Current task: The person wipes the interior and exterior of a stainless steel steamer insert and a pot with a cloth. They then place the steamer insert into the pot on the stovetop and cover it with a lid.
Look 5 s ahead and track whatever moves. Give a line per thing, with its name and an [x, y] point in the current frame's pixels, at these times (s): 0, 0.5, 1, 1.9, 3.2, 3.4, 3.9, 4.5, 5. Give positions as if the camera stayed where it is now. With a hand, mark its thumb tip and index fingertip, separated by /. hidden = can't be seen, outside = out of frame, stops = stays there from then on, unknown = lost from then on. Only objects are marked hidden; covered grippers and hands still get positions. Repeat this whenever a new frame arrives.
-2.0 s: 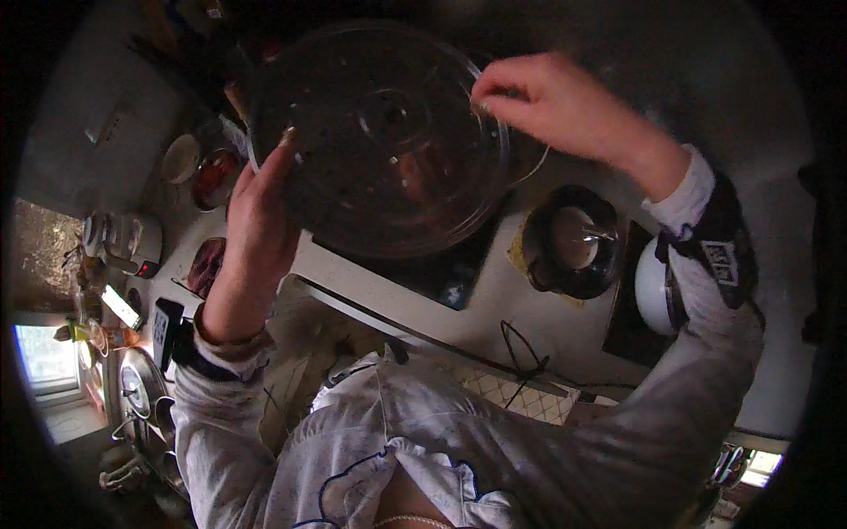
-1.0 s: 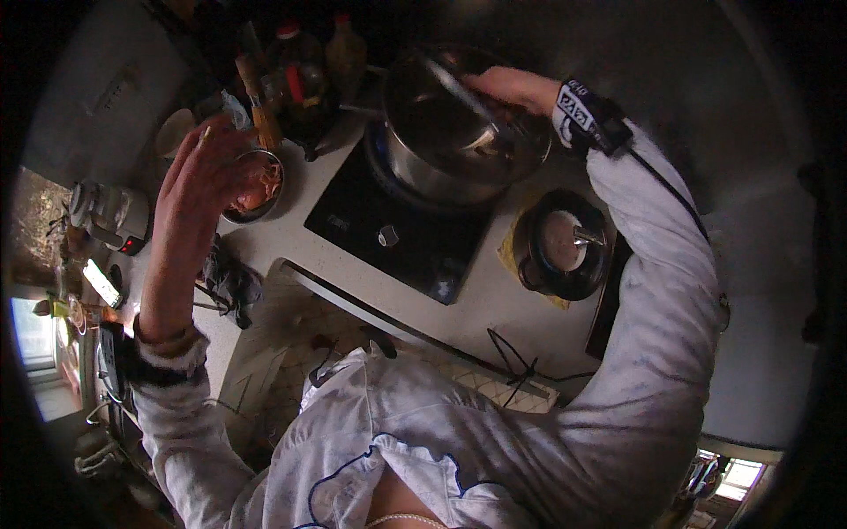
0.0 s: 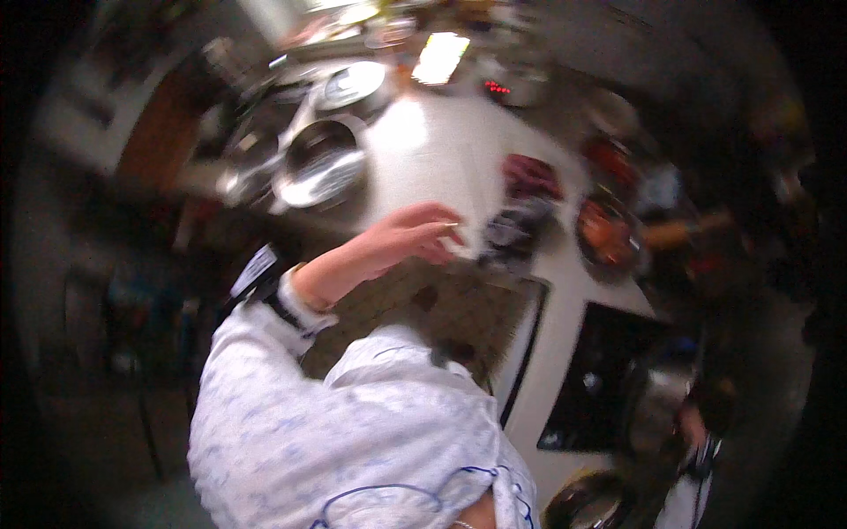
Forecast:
shallow perforated steel steamer tray: [250, 168] [254, 162] [277, 173] [371, 493] outside outside [659, 489] outside outside
left hand: [444, 227]/[459, 223] [236, 184]/[241, 197] [255, 211]/[261, 217] [319, 426]/[307, 430] [697, 522]/[687, 522] [700, 494]/[690, 493] [699, 464]/[692, 458] unknown
right hand: [685, 405]/[678, 409] [738, 389]/[737, 380] [522, 242]/[527, 232] outside unknown

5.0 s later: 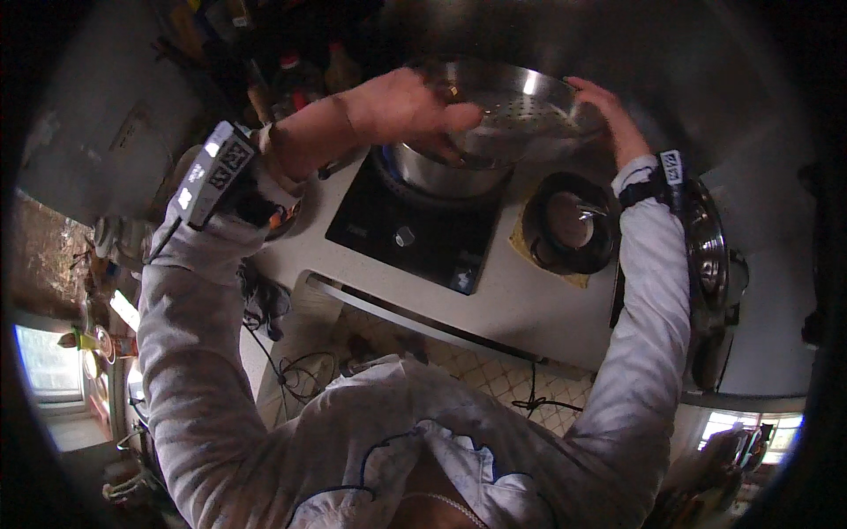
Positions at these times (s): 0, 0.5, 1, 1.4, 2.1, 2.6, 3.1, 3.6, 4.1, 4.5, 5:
shallow perforated steel steamer tray: [510, 108] [455, 106] [449, 108] [426, 94] stops
domed steel and glass lid: [140, 394] [140, 394] [140, 394] [140, 394] [140, 394] [148, 380] [133, 384] [116, 426] [131, 434] [111, 458] [172, 463]
left hand: [445, 144]/[465, 121] [417, 151]/[430, 134] [411, 156]/[420, 141] [196, 222]/[195, 212] [154, 468]/[168, 470] [138, 378]/[130, 377] [124, 379]/[118, 381] [107, 430]/[106, 436] [177, 500]/[126, 468] [159, 492]/[134, 501] [185, 510]/[180, 494]
right hand: [586, 91]/[571, 80] [524, 96]/[525, 84] [520, 97]/[522, 84] [506, 130]/[517, 151] [187, 485]/[208, 478] [216, 398]/[228, 403] [215, 390]/[227, 397] [130, 410]/[135, 410] [115, 402]/[119, 409] [79, 432]/[88, 442] [129, 320]/[128, 319]

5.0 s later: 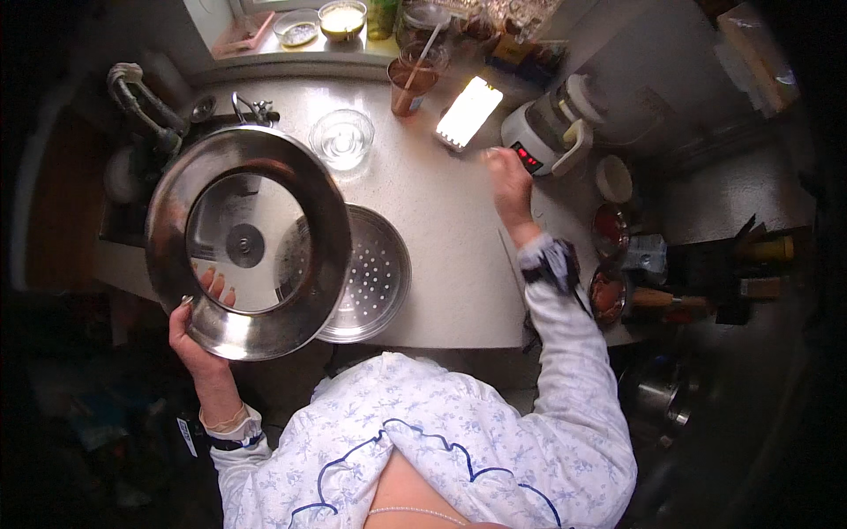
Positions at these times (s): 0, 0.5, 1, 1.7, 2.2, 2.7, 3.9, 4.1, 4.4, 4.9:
domed steel and glass lid: [247, 242] [239, 252] [253, 242] [339, 323] [343, 345] [331, 342] [319, 345] [331, 339] [377, 341] [471, 360]
thin metal spoon: hidden hidden [527, 36] [433, 244] [377, 339] [362, 330] [353, 334] [351, 331] hidden hidden
left hand: [184, 303]/[200, 271] [174, 310]/[191, 273] [187, 301]/[211, 265] [251, 374]/[277, 324] [261, 400]/[282, 342] [259, 401]/[274, 341] [271, 419]/[270, 342] [309, 432]/[266, 347] [347, 440]/[286, 379] [398, 435]/[394, 426]
right hand: [489, 162]/[484, 154] [477, 123]/[479, 99] [541, 32]/[544, 28] [471, 264]/[439, 237] [398, 346]/[407, 342] [371, 337]/[390, 345] [360, 344]/[381, 352] [354, 342]/[370, 343] [378, 343]/[377, 330] [449, 340]/[427, 348]

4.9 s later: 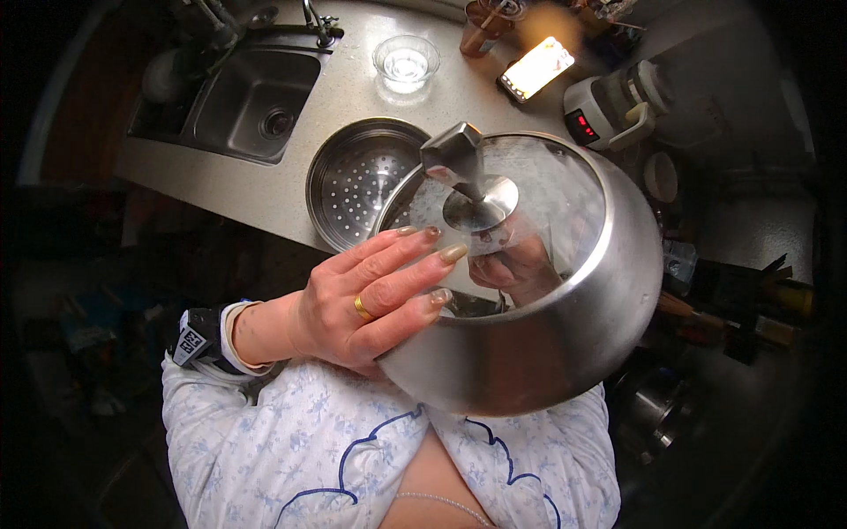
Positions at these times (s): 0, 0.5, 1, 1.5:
domed steel and glass lid: [513, 264] [497, 259] [358, 157] [286, 136]
thin metal spoon: hidden hidden [554, 145] [667, 73]
left hand: [428, 319]/[434, 295] [391, 323]/[400, 302] [274, 210]/[296, 161] [217, 197]/[234, 156]
right hand: [498, 238]/[474, 243] [449, 223]/[427, 219] [560, 168]/[543, 182] [702, 69]/[689, 71]

